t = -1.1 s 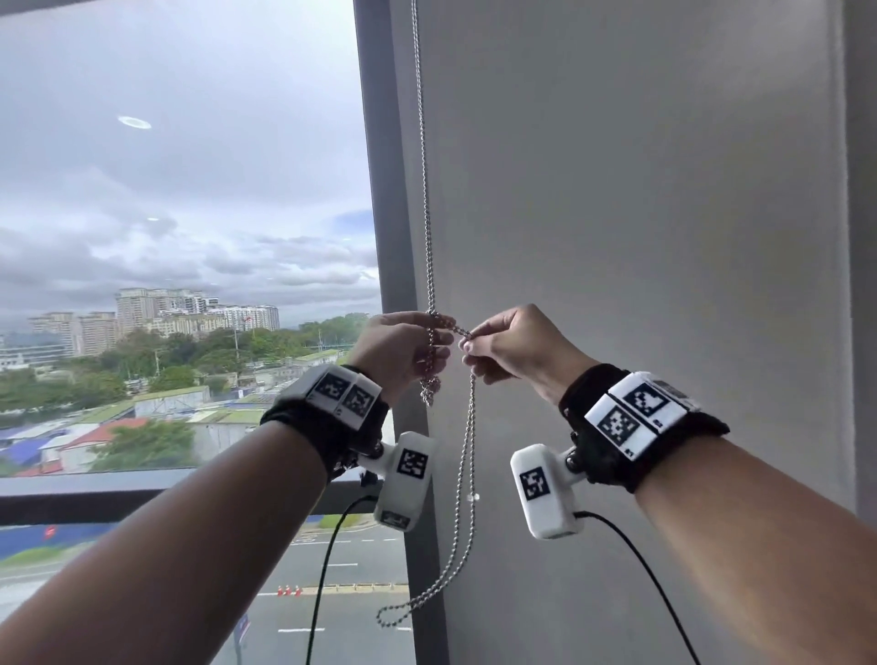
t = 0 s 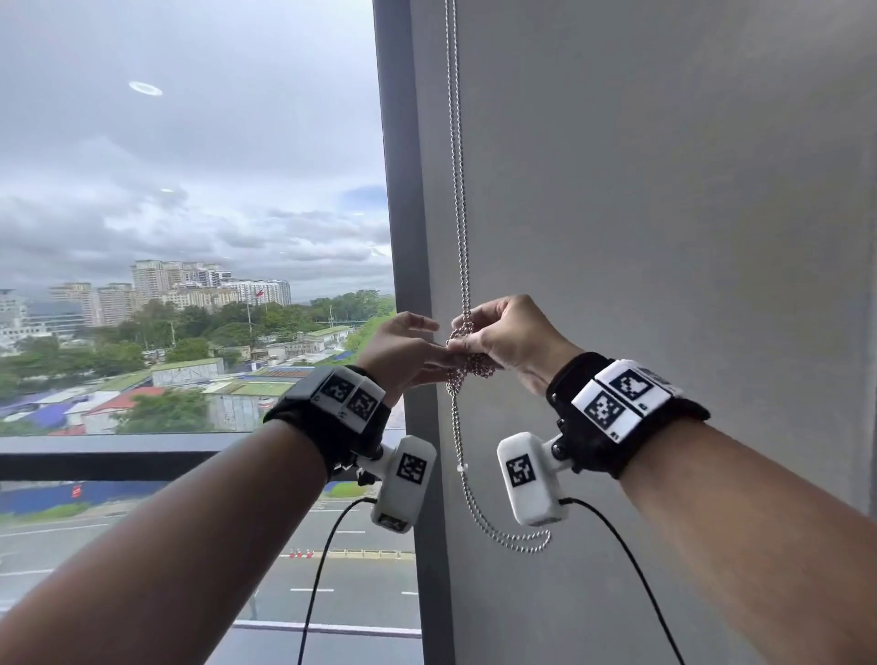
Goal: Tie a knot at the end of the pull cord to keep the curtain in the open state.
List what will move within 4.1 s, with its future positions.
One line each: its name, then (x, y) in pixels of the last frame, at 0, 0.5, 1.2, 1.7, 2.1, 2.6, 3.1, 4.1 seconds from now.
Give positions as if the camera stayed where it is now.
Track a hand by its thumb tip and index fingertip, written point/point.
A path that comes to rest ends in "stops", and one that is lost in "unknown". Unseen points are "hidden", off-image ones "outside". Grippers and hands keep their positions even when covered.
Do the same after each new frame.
silver beaded curtain pull cord: (465, 336) (462, 334) (485, 358) (480, 356) (468, 356) (469, 362) (464, 359) (465, 356)
left hand: (461, 366)/(445, 331) (428, 339)/(422, 331) (451, 460)/(447, 472) (475, 373)/(479, 380) (462, 363)/(464, 382) (474, 404)/(485, 414) (475, 438)/(479, 442) (467, 440)/(472, 436)
right hand: (444, 347)/(452, 332) (472, 370)/(466, 352) (486, 379)/(486, 373) (479, 378)/(476, 379) (468, 378)/(467, 378) (483, 367)/(473, 363) (457, 356)/(460, 354) (457, 354)/(463, 346)

